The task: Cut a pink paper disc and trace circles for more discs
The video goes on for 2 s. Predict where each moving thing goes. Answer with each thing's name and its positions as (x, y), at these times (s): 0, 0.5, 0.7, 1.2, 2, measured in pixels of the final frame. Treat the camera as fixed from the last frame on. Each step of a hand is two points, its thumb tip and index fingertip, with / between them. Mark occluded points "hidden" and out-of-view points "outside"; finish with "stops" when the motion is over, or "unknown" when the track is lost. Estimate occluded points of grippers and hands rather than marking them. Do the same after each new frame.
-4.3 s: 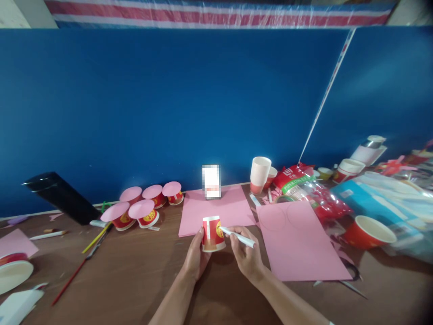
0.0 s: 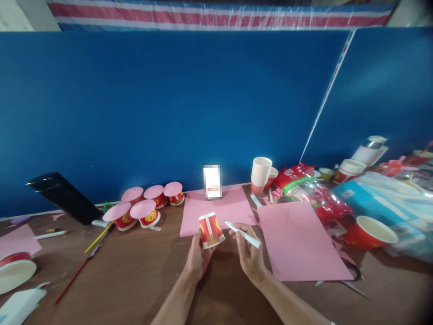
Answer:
white pen: (244, 235) (243, 235) (243, 236) (241, 239) (235, 240)
left hand: (201, 228)/(212, 224) (208, 230)/(214, 225) (210, 230)/(212, 223) stops
right hand: (238, 234)/(234, 230) (238, 236)/(233, 229) (238, 235)/(233, 230) (236, 238)/(230, 233) (231, 242)/(226, 230)

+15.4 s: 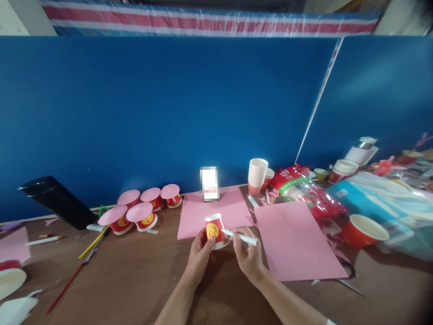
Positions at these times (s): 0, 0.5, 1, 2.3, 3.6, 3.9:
red paper cup with yellow emblem: (216, 231) (212, 228) (211, 227) (210, 222) (215, 223) (213, 227)
white pen: (240, 237) (239, 233) (237, 235) (232, 234) (236, 235) (232, 239)
left hand: (214, 236)/(213, 226) (206, 233)/(207, 226) (205, 232)/(207, 225) (201, 229)/(205, 226) (214, 237)/(215, 228) (215, 235)/(216, 230)
right hand: (236, 235)/(232, 236) (235, 231)/(231, 223) (232, 233)/(227, 225) (227, 235)/(224, 225) (231, 234)/(227, 229) (229, 239)/(224, 233)

